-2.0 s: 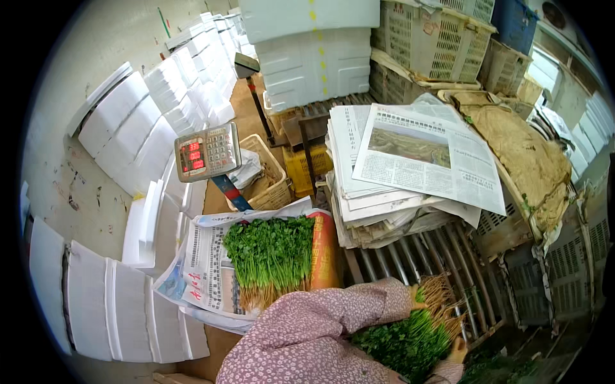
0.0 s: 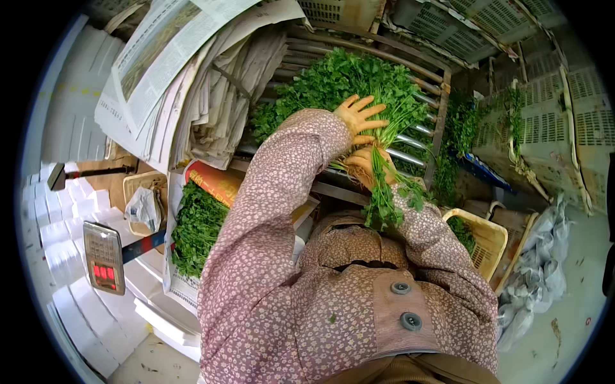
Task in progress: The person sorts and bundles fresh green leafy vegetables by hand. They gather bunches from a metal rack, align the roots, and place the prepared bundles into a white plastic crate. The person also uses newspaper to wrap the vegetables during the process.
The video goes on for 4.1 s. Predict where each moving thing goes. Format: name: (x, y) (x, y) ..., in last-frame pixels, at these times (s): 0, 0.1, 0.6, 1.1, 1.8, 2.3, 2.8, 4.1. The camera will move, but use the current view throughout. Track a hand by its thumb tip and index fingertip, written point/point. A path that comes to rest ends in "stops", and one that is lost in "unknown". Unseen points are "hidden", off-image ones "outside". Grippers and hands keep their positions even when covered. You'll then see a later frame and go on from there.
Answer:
small sprig of cilantro: (384, 192) (396, 184) (418, 139) hidden hidden hidden hidden hidden
left hand: (371, 136)/(388, 120) (372, 134)/(388, 119) (370, 131)/(384, 116) (378, 106)/(392, 99) (375, 115)/(384, 105) (374, 114)/(384, 104) (369, 113)/(380, 103) (360, 121)/(370, 111)
right hand: (356, 170)/(350, 160) (362, 173)/(353, 157) (382, 147)/(385, 129) (379, 122)/(383, 111) (356, 175)/(353, 165) (359, 191)/(358, 177) (388, 155)/(390, 149) (379, 146)/(383, 145)

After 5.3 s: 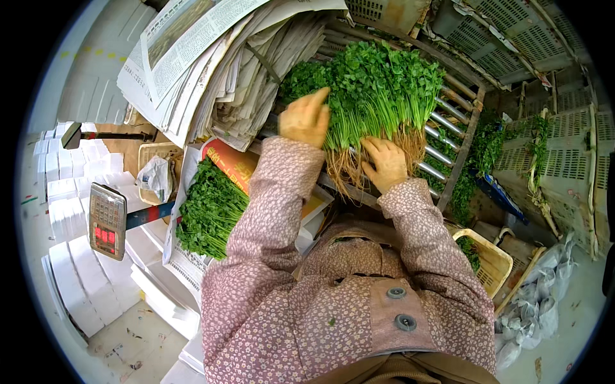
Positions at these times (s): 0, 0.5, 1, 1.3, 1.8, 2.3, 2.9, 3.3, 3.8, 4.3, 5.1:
large bunch of cilantro with roots: (370, 108) (375, 102) (357, 98) (357, 100) (368, 105) (365, 106) (371, 107) stops
single cilantro stalk: hidden hidden hidden hidden hidden hidden hidden hidden hidden (418, 102) (439, 72)
left hand: (326, 110)/(326, 92) (362, 118)/(368, 95) (348, 111)/(308, 103) (354, 108)/(311, 107) (336, 114)/(296, 90) (347, 112)/(315, 103) (376, 122)/(384, 99) unknown
right hand: (365, 162)/(365, 139) (414, 149)/(422, 135) (367, 108)/(399, 87) (365, 108)/(395, 94) (414, 123)/(435, 101) (384, 118)/(417, 103) (371, 195)/(371, 175) (389, 182)/(392, 168) (419, 123)/(432, 110) (398, 133)/(407, 128) (459, 114)/(443, 115)

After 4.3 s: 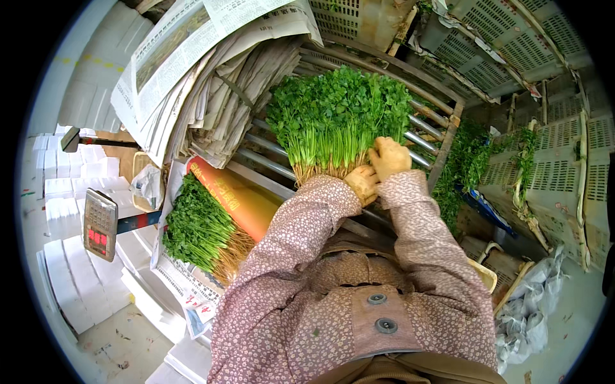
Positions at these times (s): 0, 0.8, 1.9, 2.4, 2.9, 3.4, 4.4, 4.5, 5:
single cilantro stalk: (392, 120) (410, 90) (403, 116) (399, 118) hidden hidden hidden hidden hidden
left hand: (376, 193)/(384, 182) (378, 183)/(391, 173) (398, 155)/(407, 146) (398, 129)/(402, 127) (390, 129)/(398, 120) (384, 133)/(397, 129) (291, 129)/(271, 125) (313, 126)/(286, 122) (338, 122)/(301, 122)
right hand: (370, 151)/(380, 147) (427, 132)/(413, 134) (424, 145)/(427, 139) (459, 180)/(461, 179) (394, 154)/(393, 144) (377, 176)/(382, 172) (381, 127)/(404, 118) (362, 123)/(390, 110) (356, 114)/(383, 103)

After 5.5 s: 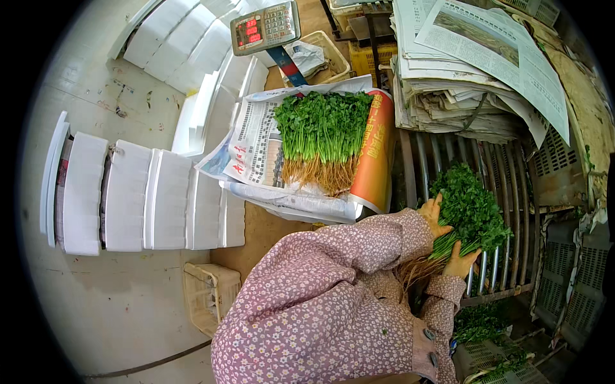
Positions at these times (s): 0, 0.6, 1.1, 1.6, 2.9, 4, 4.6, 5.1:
large bunch of cilantro with roots: (458, 227) (429, 206) (261, 133) (284, 138) (284, 135) (281, 130) stops
left hand: (449, 231)/(437, 193) (421, 209)/(405, 179) (262, 142)/(249, 140) (279, 142)/(268, 144) (280, 145)/(277, 139) (343, 149)/(348, 131) (344, 149)/(351, 129) (330, 163)/(339, 160)
right hand: (459, 240)/(481, 248) (440, 217)/(461, 223) (273, 139)/(297, 125) (295, 147)/(312, 132) (287, 141)/(294, 124) (455, 248)/(460, 236) (425, 314)/(433, 308) (337, 188)/(341, 180)

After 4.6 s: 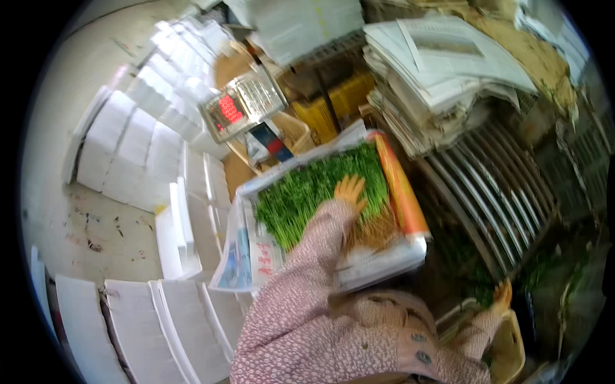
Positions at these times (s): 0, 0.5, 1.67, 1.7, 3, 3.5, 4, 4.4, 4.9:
left hand: (365, 200)/(362, 178) (358, 219)/(365, 212) (358, 216)/(362, 210) (360, 213)/(363, 205) (337, 189)/(323, 178) (349, 192)/(354, 180) (343, 194)/(349, 178) (342, 193)/(350, 179) (356, 211)/(345, 187)
right hand: (506, 285)/(506, 278) (384, 237)/(382, 229) (472, 212)/(463, 211) (467, 211)/(459, 211) (382, 231)/(385, 226) (381, 240)/(386, 238) (368, 213)/(372, 209) (448, 202)/(437, 193) (377, 216)/(379, 209)

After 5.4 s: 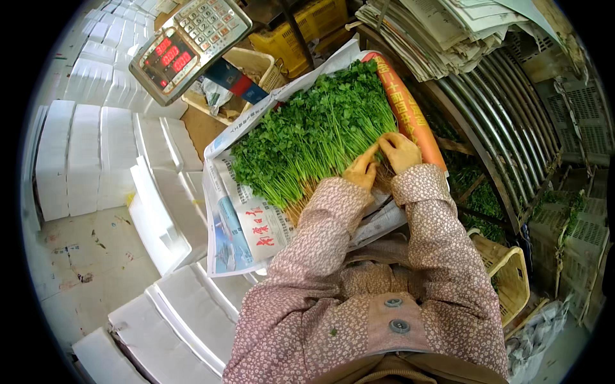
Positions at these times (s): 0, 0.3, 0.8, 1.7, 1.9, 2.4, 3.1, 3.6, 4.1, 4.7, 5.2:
left hand: (372, 165)/(371, 144) (356, 191)/(357, 182) (365, 133)/(371, 115) (496, 186)/(506, 178) (516, 202)/(522, 192) (520, 206)/(520, 187) (518, 208)/(522, 189) (520, 206)/(521, 187) (522, 211)/(523, 194) (447, 292)/(445, 278) (455, 285)/(452, 280)
right hand: (380, 140)/(380, 137) (341, 151)/(351, 145) (362, 154)/(366, 148) (442, 302)/(441, 302) (439, 285)/(439, 288) (439, 275)/(443, 290) (442, 278)/(442, 289) (452, 292)/(451, 297) (444, 289)/(450, 300) (460, 304)/(458, 303) (454, 299)/(457, 301)

